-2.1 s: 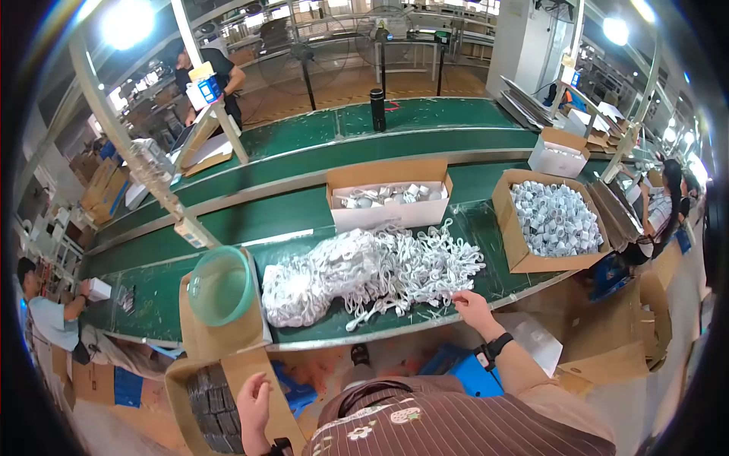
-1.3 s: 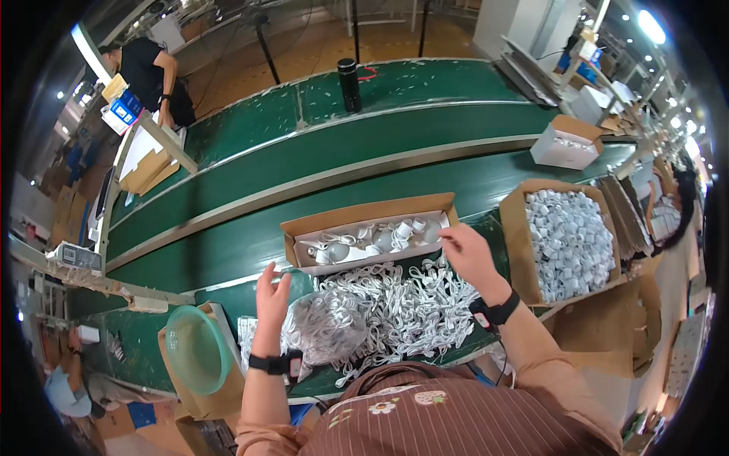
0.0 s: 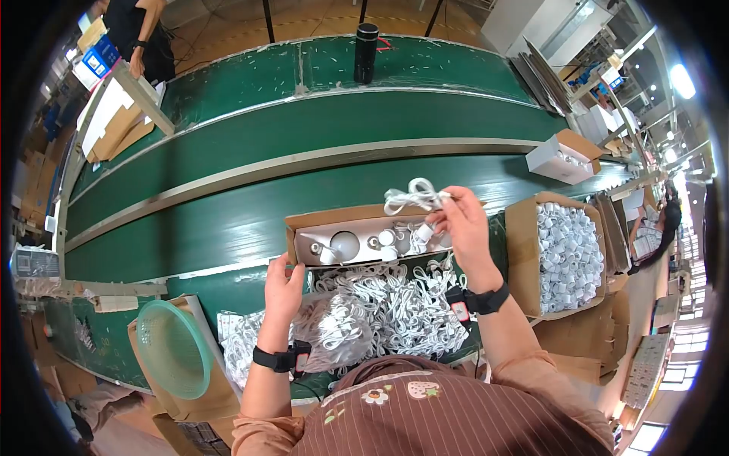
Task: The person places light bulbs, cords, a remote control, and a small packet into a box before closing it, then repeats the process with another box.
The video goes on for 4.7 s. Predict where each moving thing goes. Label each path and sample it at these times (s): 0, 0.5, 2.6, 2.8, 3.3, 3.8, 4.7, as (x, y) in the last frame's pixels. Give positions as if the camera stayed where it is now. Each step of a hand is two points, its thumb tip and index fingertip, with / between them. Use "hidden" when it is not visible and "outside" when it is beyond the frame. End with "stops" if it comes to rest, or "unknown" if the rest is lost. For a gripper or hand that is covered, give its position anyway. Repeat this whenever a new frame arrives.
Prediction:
open white box of light bulbs: (382, 236) (380, 243) (238, 180) stops
open white box of light bulbs: (564, 157) (564, 157) (564, 157) (564, 157) (524, 152) (506, 168) (494, 174)
coiled white cord: (413, 197) (351, 240) hidden hidden hidden hidden hidden
plastic bag of white cords: (331, 327) (331, 327) hidden hidden (316, 328) (278, 311) (211, 293)
left hand: (301, 266)/(290, 255) (300, 268)/(291, 258) (328, 334)/(315, 313) (323, 331)/(313, 315) (371, 332)/(344, 310) (260, 324)/(237, 307) (188, 300)/(174, 284)
right hand: (445, 199)/(440, 192) (418, 230)/(419, 214) (528, 259)/(522, 251) (542, 208)/(538, 199) (515, 159)/(518, 153) (496, 183)/(498, 180) (479, 218)/(475, 200)

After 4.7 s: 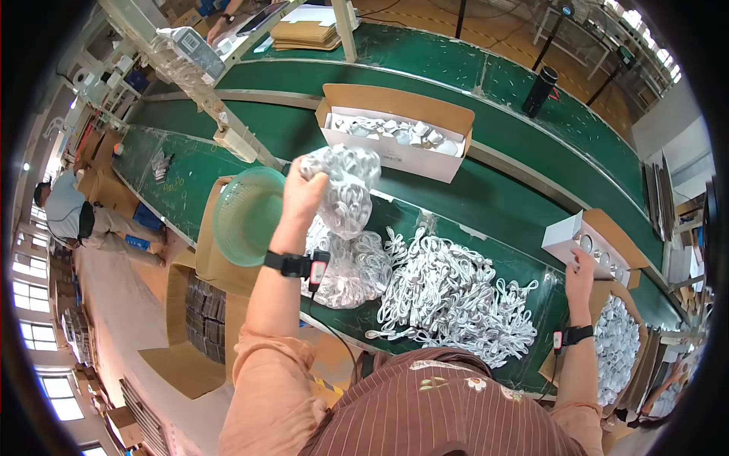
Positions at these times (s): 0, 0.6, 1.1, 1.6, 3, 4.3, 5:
open white box of light bulbs: (592, 246) (581, 241) (581, 241) (581, 241) (581, 241) (581, 241) (521, 213)
plastic bag of white cords: (342, 186) (350, 202) (393, 228) (393, 230) (389, 229) (358, 224) (358, 224)
stack of wrapped remote controls: hidden hidden (310, 225) (310, 225) (344, 229) (259, 267) (271, 261)
left hand: (323, 175)/(318, 157) (314, 198)/(334, 184) (369, 253)/(368, 237) (344, 273)/(330, 264) (346, 249)/(338, 242) (256, 277)/(251, 265) (263, 269)/(255, 255)
right hand: (570, 266)/(575, 249) (393, 245)/(393, 220) (391, 242)/(396, 216) (397, 241)/(402, 224) (394, 244)/(398, 227) (431, 229)/(426, 218) (543, 245)/(541, 245)

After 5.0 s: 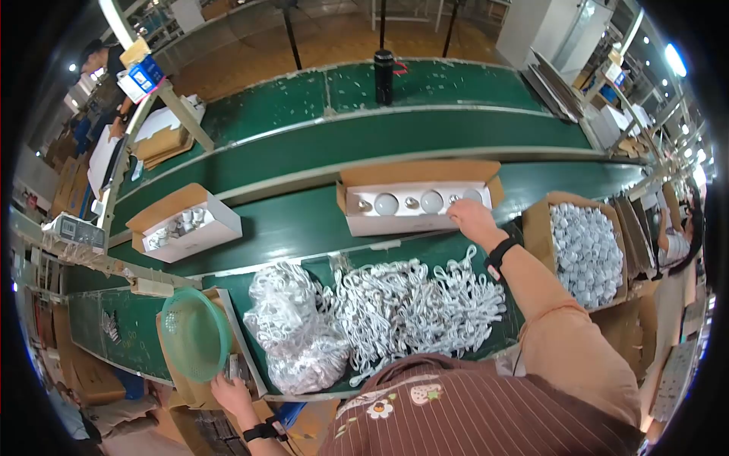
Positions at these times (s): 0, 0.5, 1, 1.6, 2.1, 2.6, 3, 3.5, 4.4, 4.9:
open white box of light bulbs: (418, 199) (444, 225) stops
coiled white cord: hidden hidden hidden (494, 285) (451, 227) (428, 232) (425, 235) hidden hidden hidden
left hand: (234, 378)/(221, 371) (323, 334)/(320, 320) (374, 290)/(365, 276) (358, 320)/(350, 305) (354, 336)/(346, 324) (360, 331)/(356, 318) (394, 309)/(394, 294) (334, 351)/(335, 338) (336, 352)/(338, 341) (305, 350)/(304, 339)
right hand: (453, 216)/(451, 217) (479, 242)/(475, 240) (488, 309)/(489, 292) (496, 287)/(494, 282) (463, 230)/(459, 225) (488, 227)/(489, 212) (436, 229)/(428, 221) (494, 233)/(493, 217) (586, 244)/(587, 241) (597, 247)/(594, 247)

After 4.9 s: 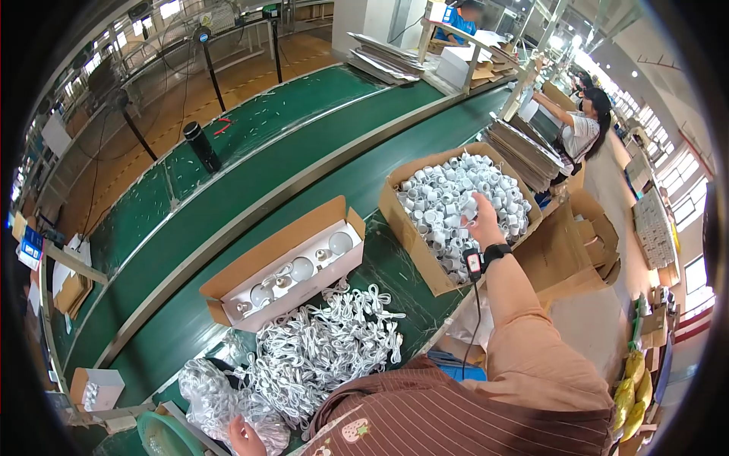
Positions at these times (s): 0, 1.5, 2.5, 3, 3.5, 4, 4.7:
handful of white lamp sockets: (469, 209) (296, 253) (326, 247) stops
handful of white lamp sockets: hidden hidden hidden hidden (441, 205) (444, 189) (271, 286)
left hand: (244, 427)/(238, 418) (248, 412)/(242, 404) (253, 418)/(248, 410) (251, 423)/(246, 414) (246, 423)/(241, 415) (246, 424)/(241, 418) (251, 410)/(246, 403)
right hand: (472, 195)/(470, 197) (292, 257)/(282, 240) (444, 228)/(442, 219) (441, 203)/(441, 206) (436, 212)/(436, 203) (438, 186)/(441, 187) (267, 282)/(263, 267)

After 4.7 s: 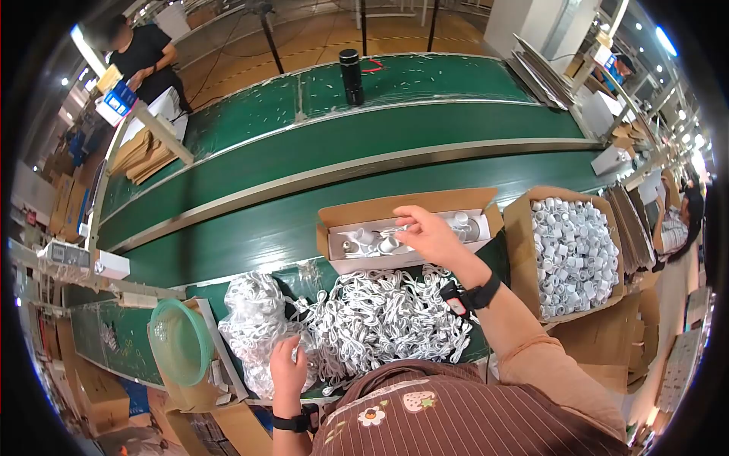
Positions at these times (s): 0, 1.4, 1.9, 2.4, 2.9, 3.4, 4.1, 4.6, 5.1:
blue plastic stool: hidden (487, 391) (472, 400) (461, 388) hidden hidden hidden hidden hidden
left hand: (299, 349)/(297, 339) (444, 369)/(465, 359) (458, 366)/(476, 355) (366, 360)/(372, 342) (346, 341)/(334, 322) (346, 341)/(335, 323) (349, 338)/(337, 325) (351, 341)/(340, 328) (404, 377)/(397, 358)
right hand: (398, 235)/(396, 219) (481, 401)/(487, 389) (463, 392)/(469, 383) (437, 383)/(437, 383) (454, 339)/(451, 333) (486, 350)/(480, 348) (479, 361)/(478, 344) (449, 346)/(452, 318) (469, 349)/(469, 320)

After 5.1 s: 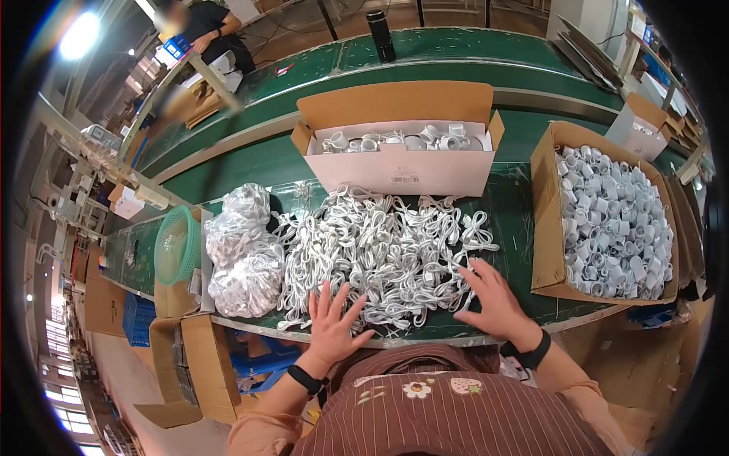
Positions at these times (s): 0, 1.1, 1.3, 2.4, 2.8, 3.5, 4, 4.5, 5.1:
open white box of light bulbs: (399, 142) (399, 142) (399, 142) (399, 142) (399, 142) (399, 142) (399, 142) (399, 142) (398, 157)
stack of wrapped remote controls: (196, 283) (196, 283) (196, 283) (196, 283) (198, 279) (187, 282) (300, 158) (322, 99) (318, 194)
white remote control: hidden hidden hidden hidden hidden hidden (315, 171) (488, 99) (453, 184)
left hand: (368, 328)/(360, 295) (376, 323)/(368, 287) (378, 322)/(370, 291) (266, 303)/(249, 285) (205, 282)/(191, 281) (186, 284)/(183, 282) (296, 165)/(302, 152) (328, 114)/(323, 108) (316, 204)/(324, 186)
right hand: (459, 311)/(463, 267) (461, 294)/(458, 262) (460, 293)/(457, 260) (470, 293)/(464, 260) (467, 290)/(464, 258) (469, 289)/(463, 259) (338, 175)/(337, 136) (498, 101)/(506, 82) (464, 181)/(461, 163)

